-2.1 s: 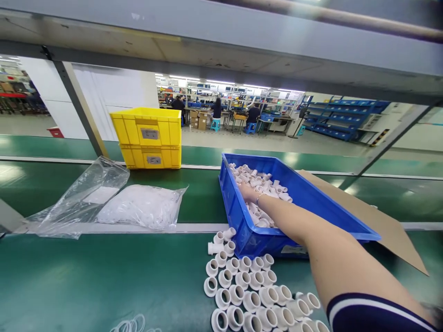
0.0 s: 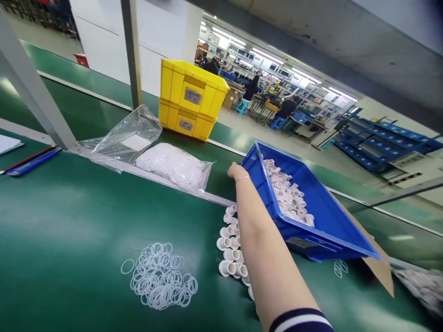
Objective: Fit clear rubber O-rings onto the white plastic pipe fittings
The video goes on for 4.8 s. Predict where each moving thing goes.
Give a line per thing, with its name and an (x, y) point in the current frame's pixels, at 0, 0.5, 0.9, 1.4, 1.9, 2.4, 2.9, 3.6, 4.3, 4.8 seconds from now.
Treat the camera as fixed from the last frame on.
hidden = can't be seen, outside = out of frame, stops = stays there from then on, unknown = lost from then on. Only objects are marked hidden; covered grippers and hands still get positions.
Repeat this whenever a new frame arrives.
white plastic pipe fitting: hidden (212, 176) (210, 197) (214, 224) stops
white plastic pipe fitting: (231, 210) (231, 210) (231, 210) (230, 207) (227, 210) (223, 213) (223, 214) (224, 223) (224, 237) (225, 233)

